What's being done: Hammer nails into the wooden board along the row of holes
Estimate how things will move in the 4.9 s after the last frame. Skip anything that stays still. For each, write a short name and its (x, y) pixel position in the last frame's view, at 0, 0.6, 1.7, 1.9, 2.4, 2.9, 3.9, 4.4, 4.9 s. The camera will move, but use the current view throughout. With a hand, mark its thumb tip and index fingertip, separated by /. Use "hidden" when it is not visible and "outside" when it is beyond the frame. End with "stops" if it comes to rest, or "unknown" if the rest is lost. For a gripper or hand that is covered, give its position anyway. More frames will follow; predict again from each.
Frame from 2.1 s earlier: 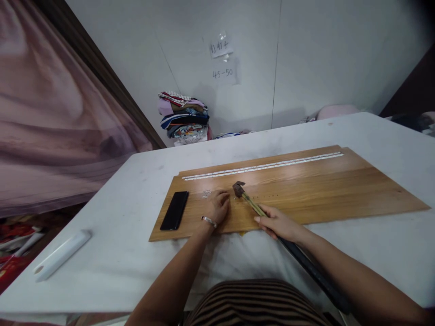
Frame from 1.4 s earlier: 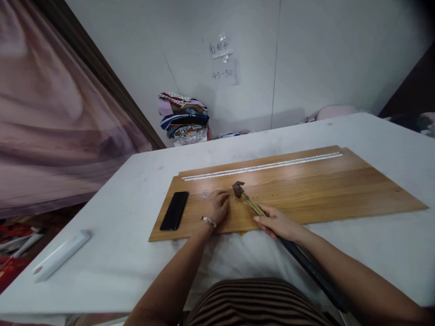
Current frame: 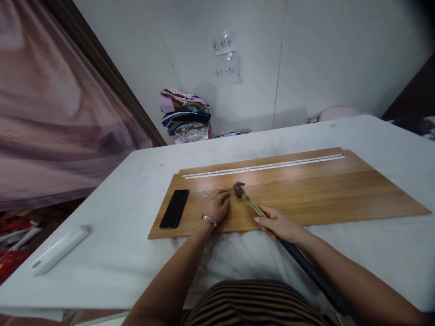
claw hammer with black grip: (283, 242) (284, 241) (200, 248) (202, 245) (205, 240) stops
left hand: (228, 198)/(231, 196) (228, 195)/(230, 195) (234, 198)/(233, 205) (235, 195)/(232, 204) stops
right hand: (253, 219)/(252, 217) (253, 216)/(254, 215) (297, 177)/(295, 174) stops

